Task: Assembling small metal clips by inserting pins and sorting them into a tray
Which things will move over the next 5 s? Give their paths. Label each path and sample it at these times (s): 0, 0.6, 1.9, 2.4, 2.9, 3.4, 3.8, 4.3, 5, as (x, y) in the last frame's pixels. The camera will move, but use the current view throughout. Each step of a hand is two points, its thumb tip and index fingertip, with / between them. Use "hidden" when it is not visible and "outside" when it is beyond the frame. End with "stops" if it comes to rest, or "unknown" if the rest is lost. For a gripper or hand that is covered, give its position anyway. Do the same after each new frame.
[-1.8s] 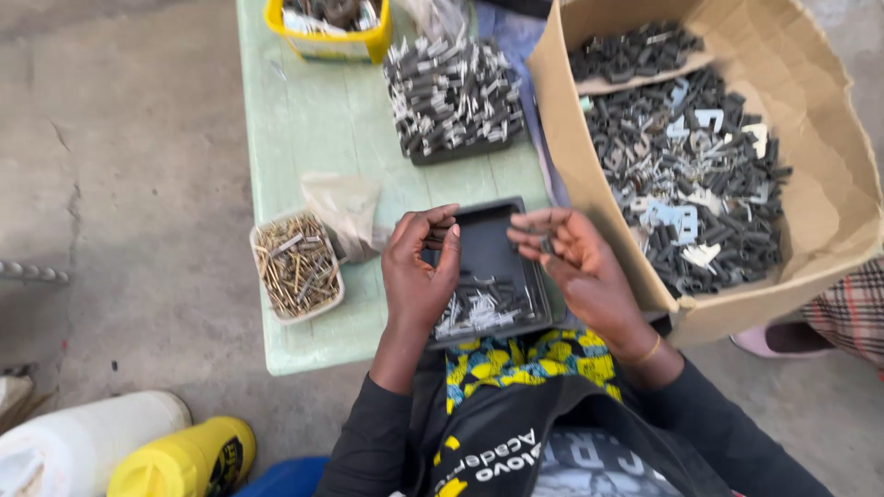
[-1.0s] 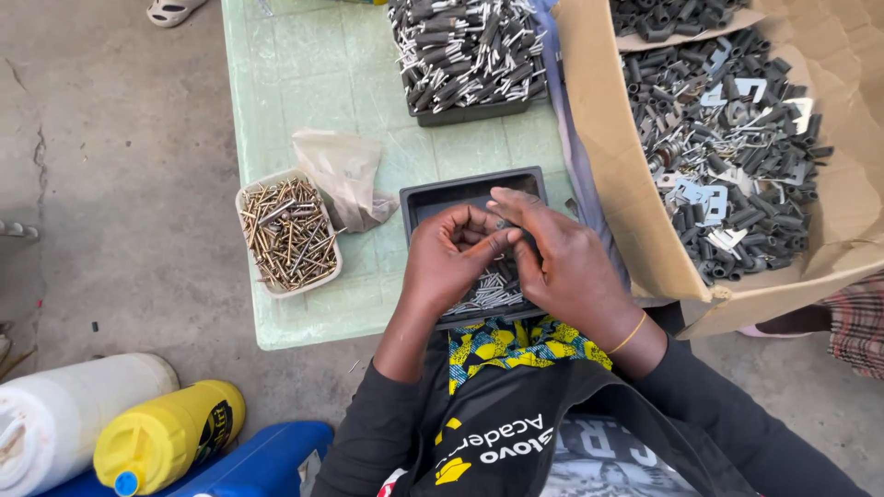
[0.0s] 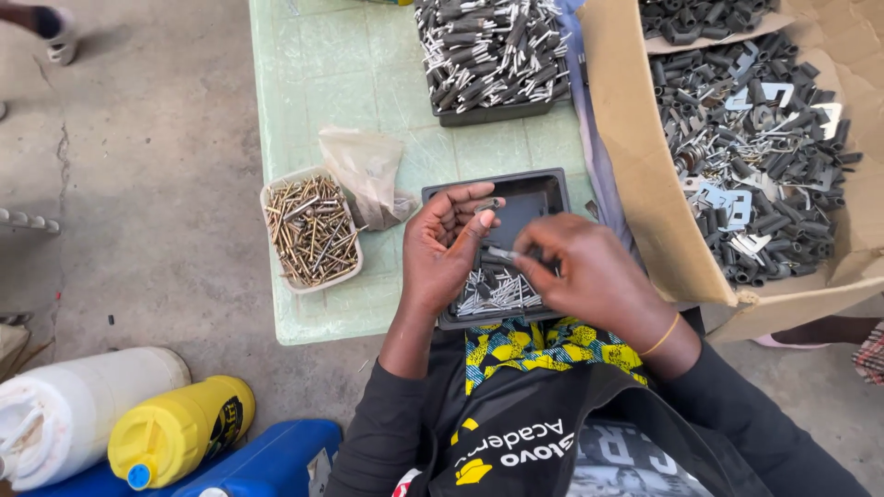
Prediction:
dark grey plastic sleeve: (486, 204) (513, 225) (507, 214) (505, 216) (507, 214) (523, 230) (526, 228) (501, 205) (499, 207)
thin silver pin: (503, 254) (538, 226) (525, 211) (523, 211) (526, 213) (540, 227) (541, 224) (520, 201) (520, 201)
thin silver pin: hidden hidden hidden hidden (515, 264) (551, 226) (549, 223) (522, 200) (521, 199)
handful of dark grey sleeves: (536, 254) hidden (558, 267) hidden hidden hidden hidden hidden hidden
left hand: (493, 211)/(490, 189) (518, 230)/(520, 212) (505, 221)/(499, 203) (503, 221)/(498, 202) (501, 222)/(501, 204) (517, 233)/(517, 215) (519, 234)/(519, 216) (498, 215)/(495, 195) (496, 216)/(491, 197)
right hand: (519, 265)/(520, 259) (551, 230)/(548, 224) (535, 267)/(531, 260) (510, 286)/(518, 286) (523, 273)/(523, 268) (560, 220)/(552, 220) (553, 220)/(543, 216) (534, 259)/(531, 257) (512, 284)/(516, 277)

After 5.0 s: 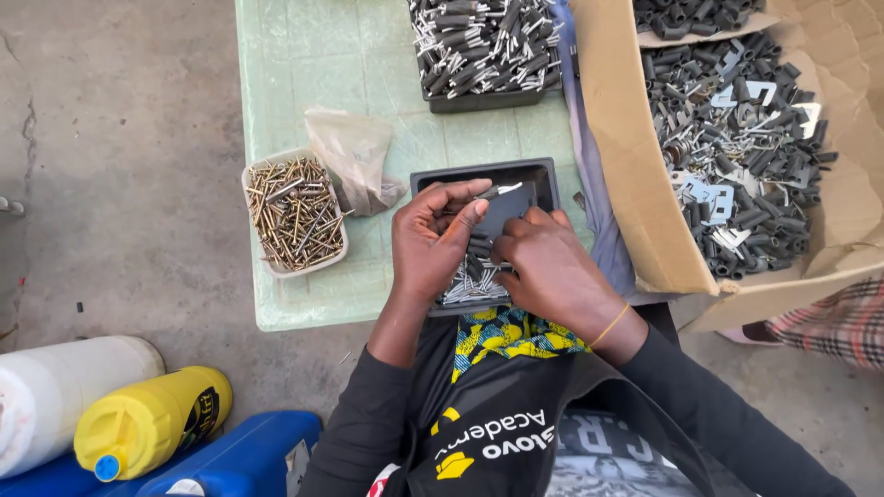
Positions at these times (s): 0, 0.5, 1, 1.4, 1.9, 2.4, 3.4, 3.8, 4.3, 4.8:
dark grey plastic sleeve: (489, 193) (492, 203) (510, 214) (512, 218) (508, 211) (489, 195) (473, 189) (486, 197) (497, 201) (512, 223)
thin silver pin: (510, 188) (513, 200) (524, 214) (527, 214) (521, 212) (508, 193) (491, 189) (503, 198) (513, 202) (529, 224)
thin silver pin: hidden hidden (533, 213) (533, 212) (526, 211) (506, 190) (489, 185) (500, 193) (511, 197) hidden
thin silver pin: hidden hidden hidden hidden hidden hidden hidden (517, 193) (523, 201) (531, 218)
left hand: (485, 203)/(481, 183) (487, 208)/(488, 190) (503, 219)/(503, 199) (507, 218)/(507, 198) (501, 215)/(501, 195) (484, 200)/(482, 181) (465, 193)/(465, 172) (479, 200)/(479, 181) (490, 206)/(488, 187) (505, 225)/(505, 205)
right hand: (499, 274)/(503, 267) (507, 256)/(508, 246) (547, 210)/(533, 210) (547, 202)/(533, 201) (530, 207)/(523, 197) (517, 265)/(519, 261) (471, 247)/(470, 237) (528, 189)/(540, 183) (528, 196)/(535, 198) (540, 212)/(545, 222)

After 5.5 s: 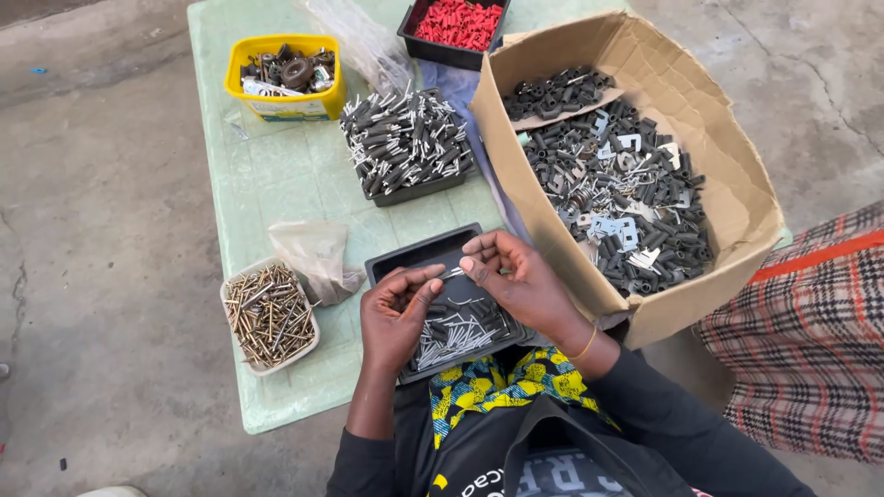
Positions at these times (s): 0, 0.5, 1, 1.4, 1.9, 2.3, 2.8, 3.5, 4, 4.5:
dark grey plastic sleeve: (442, 276) (453, 276) (447, 264) (400, 204) hidden hidden hidden hidden hidden hidden
thin silver pin: (456, 273) (466, 274) (462, 262) (414, 198) hidden hidden hidden hidden hidden hidden
thin silver pin: (459, 269) (470, 269) (466, 259) (415, 196) hidden hidden hidden hidden hidden hidden
left hand: (440, 281)/(439, 267) (448, 280)/(445, 266) (447, 270)/(449, 260) (400, 213)/(404, 203) (369, 103)/(367, 91) (358, 172)/(354, 148) (440, 322)/(441, 291) (459, 349)/(454, 321) (451, 333)/(453, 332) (466, 337)/(460, 327)
right hand: (463, 264)/(464, 249) (471, 277)/(465, 263) (462, 268)/(455, 257) (465, 267)/(456, 246) (472, 274)/(463, 260) (470, 276)/(461, 258) (470, 272)/(464, 253) (471, 298)/(464, 264) (483, 310)/(487, 282) (466, 303)/(459, 279)

